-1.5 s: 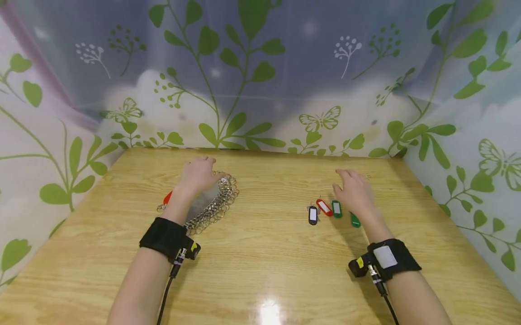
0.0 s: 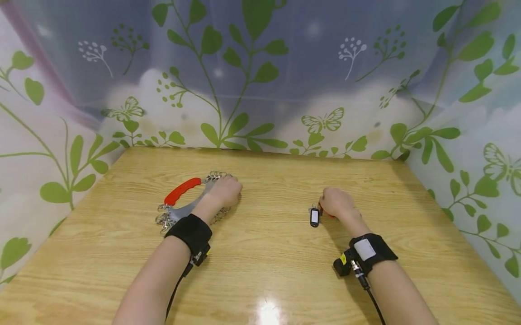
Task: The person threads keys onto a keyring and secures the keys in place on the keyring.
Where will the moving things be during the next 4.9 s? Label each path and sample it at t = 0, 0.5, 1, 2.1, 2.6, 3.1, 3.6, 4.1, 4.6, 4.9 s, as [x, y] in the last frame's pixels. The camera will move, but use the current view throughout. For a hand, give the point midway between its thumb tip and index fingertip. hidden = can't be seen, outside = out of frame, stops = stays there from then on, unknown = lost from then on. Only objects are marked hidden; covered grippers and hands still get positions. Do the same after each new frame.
red key tag: [326, 211] [325, 209] [311, 193] [293, 193] [279, 199] [280, 199] [268, 201] [242, 199] stops
right hand: [321, 199] [321, 196] [310, 182] [282, 175] [270, 187] [271, 188] [257, 190] [239, 185] stops

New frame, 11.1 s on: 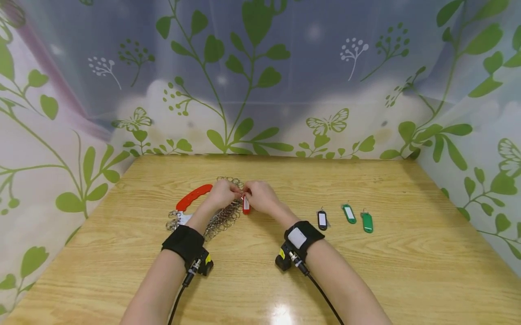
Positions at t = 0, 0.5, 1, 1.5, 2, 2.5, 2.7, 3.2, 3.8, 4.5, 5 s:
red key tag: [246, 204] [247, 205] [245, 206] [248, 205] [247, 205] [249, 204] [248, 204] [250, 204] [248, 204] [252, 199] [261, 198]
right hand: [246, 191] [246, 191] [245, 192] [246, 191] [247, 191] [248, 190] [248, 190] [249, 191] [248, 190] [252, 190] [260, 191]

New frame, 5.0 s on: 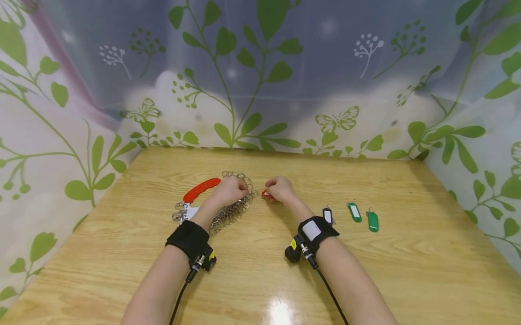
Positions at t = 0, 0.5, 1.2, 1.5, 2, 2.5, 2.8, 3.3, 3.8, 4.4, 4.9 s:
black key tag: [327, 216] [327, 216] [327, 216] [327, 216] [328, 211] [311, 200] [306, 197] [303, 198] [295, 197] [294, 200] [288, 203]
left hand: [251, 191] [246, 199] [247, 201] [249, 201] [245, 199] [242, 197] [244, 196] [242, 197] [241, 198] [239, 198] [232, 193]
right hand: [266, 186] [273, 188] [303, 183] [326, 198] [321, 198] [310, 188] [306, 185] [302, 185] [295, 184] [292, 186] [287, 190]

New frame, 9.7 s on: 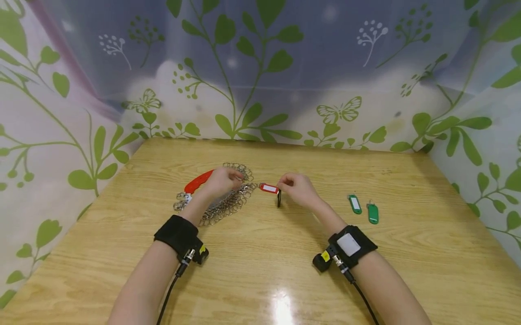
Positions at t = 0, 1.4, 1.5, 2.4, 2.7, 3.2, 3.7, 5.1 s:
black key tag: [278, 198] [254, 200] [251, 199] stops
right hand: [277, 185] [253, 184] [251, 183] stops

